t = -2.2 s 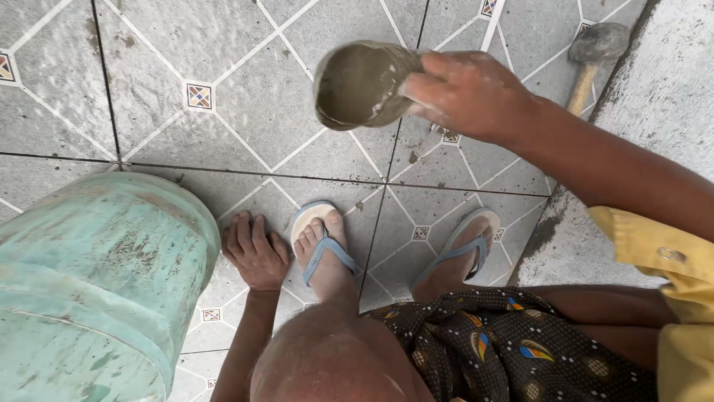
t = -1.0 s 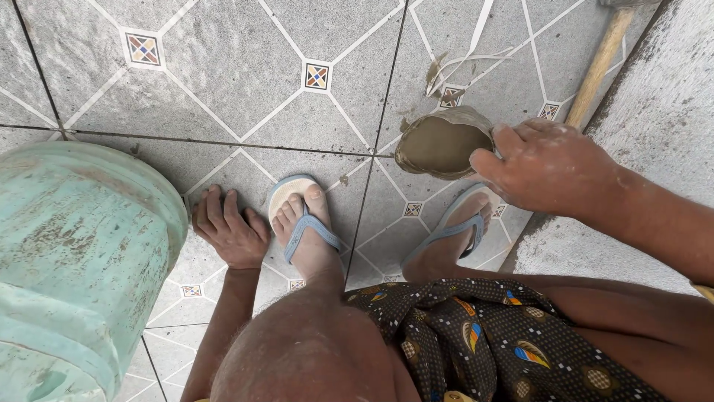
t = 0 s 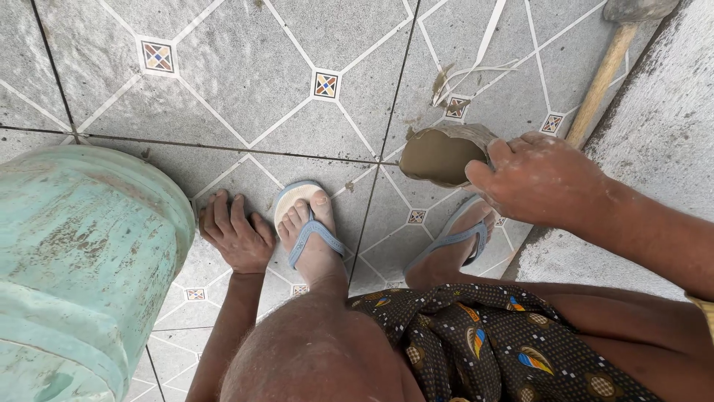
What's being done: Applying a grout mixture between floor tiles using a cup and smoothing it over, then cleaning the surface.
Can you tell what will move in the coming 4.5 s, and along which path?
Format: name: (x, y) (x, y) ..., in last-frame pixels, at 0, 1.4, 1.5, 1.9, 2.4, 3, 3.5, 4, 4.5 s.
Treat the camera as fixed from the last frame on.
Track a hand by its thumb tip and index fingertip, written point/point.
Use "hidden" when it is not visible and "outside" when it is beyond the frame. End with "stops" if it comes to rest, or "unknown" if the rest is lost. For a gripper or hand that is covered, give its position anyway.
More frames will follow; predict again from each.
right hand: (489, 174)/(497, 170) (484, 173)/(487, 166) (485, 173)/(487, 165) (483, 175)/(486, 167) (484, 174)/(486, 167) (479, 174)/(484, 166) stops

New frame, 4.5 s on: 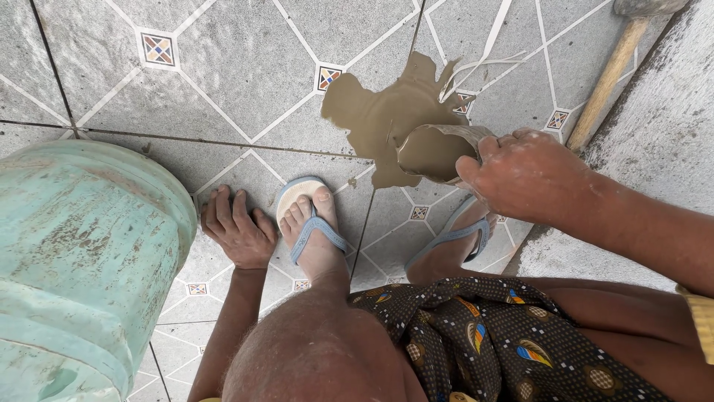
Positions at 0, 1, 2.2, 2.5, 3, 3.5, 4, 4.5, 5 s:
grout-coated plastic cup: (442, 154) (441, 153) (441, 153) (447, 152) (459, 134) (482, 107) (493, 99) (500, 97) (490, 93)
left hand: (255, 209)/(241, 192) (256, 209)/(241, 192) (255, 209)/(241, 192) (256, 209)/(241, 193) (255, 210)/(240, 193) (269, 195)/(251, 179) (318, 149)/(257, 68) (320, 150)/(258, 63) (325, 154)/(262, 60)
right hand: (485, 173)/(485, 166) (483, 173)/(483, 167) (484, 177)/(482, 168) (493, 170)/(494, 164) (502, 172)/(515, 147) (510, 160)/(546, 129) (519, 157)/(559, 128) (524, 157)/(570, 131) (524, 150)/(563, 122)

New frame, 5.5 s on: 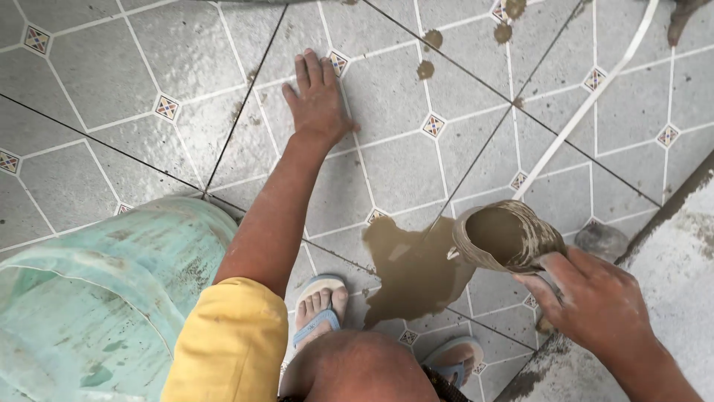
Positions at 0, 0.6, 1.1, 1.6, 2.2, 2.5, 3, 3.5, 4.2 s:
grout-coated plastic cup: (505, 237) (493, 111) outside outside outside outside outside outside outside
left hand: (354, 124)/(321, 55) (337, 97)/(316, 42) (344, 66)/(314, 30) (343, 72)/(312, 38) stops
right hand: (518, 277)/(546, 263) (509, 158)/(548, 143) (456, 6)/outside outside outside outside outside outside outside

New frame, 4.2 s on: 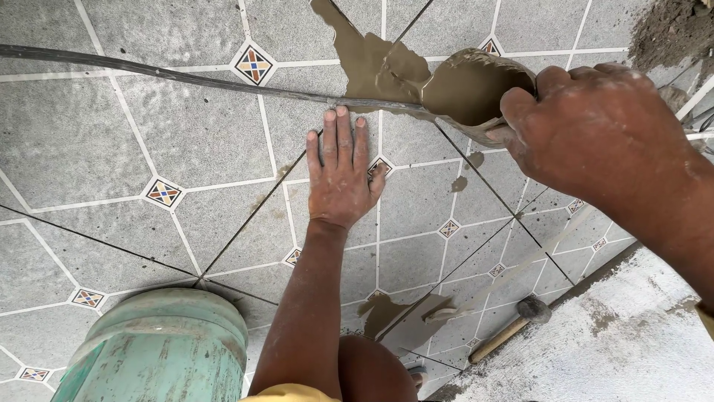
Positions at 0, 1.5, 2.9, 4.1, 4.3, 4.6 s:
grout-coated plastic cup: (479, 95) (485, 99) (487, 101) stops
right hand: (524, 122)/(547, 113) (522, 132)/(550, 116) (517, 139)/(554, 119) (529, 137)/(549, 118) stops

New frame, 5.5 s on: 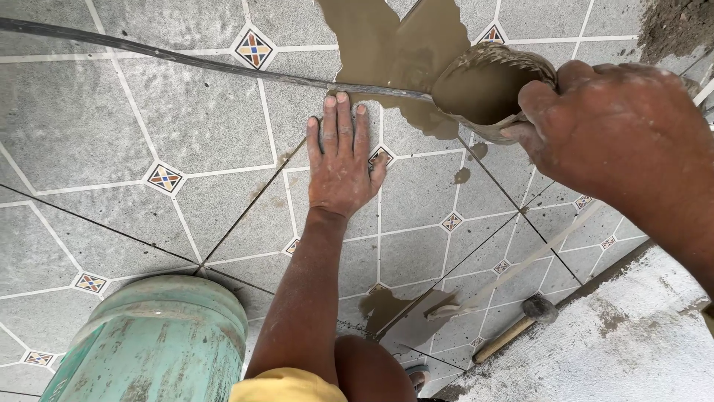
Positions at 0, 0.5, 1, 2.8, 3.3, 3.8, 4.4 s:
grout-coated plastic cup: (492, 90) (609, 201) (553, 319) hidden hidden (493, 346) (487, 350)
left hand: (382, 153)/(358, 107) (384, 158)/(360, 109) (408, 164)/(381, 117) (419, 197)/(400, 213) (436, 206)/(414, 221) (418, 175)/(392, 196) (421, 196)/(388, 205)
right hand: (528, 133)/(558, 110) (602, 266)/(650, 264) (559, 359)/(585, 353) unknown

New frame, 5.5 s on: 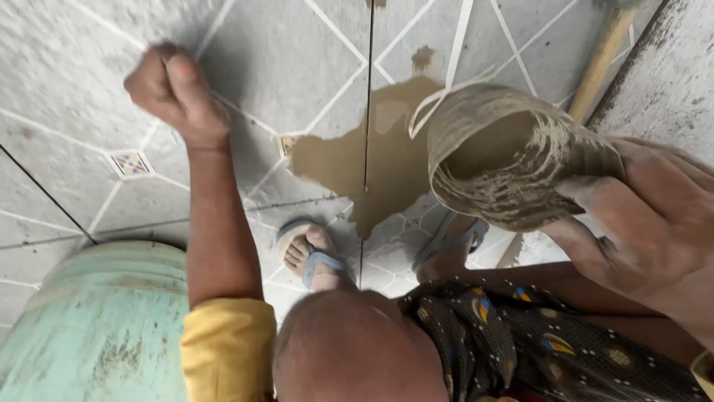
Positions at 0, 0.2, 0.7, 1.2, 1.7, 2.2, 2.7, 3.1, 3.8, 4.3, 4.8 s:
grout-coated plastic cup: (519, 159) (476, 178) (429, 206) (422, 214) (417, 217) (417, 220) stops
left hand: (176, 65)/(185, 104) (160, 65)/(178, 104) (142, 164)/(167, 177) (148, 154)/(169, 167) (152, 158)/(173, 170) stops
right hand: (540, 234)/(576, 204) (509, 241)/(545, 211) (469, 227)/(482, 224) (448, 237)/(463, 233) (453, 235)/(456, 234) (456, 239)/(453, 236) (456, 238)/(460, 239) (454, 238)/(457, 239) (455, 238)/(457, 239) (453, 243)/(456, 243) (455, 244)/(457, 243)

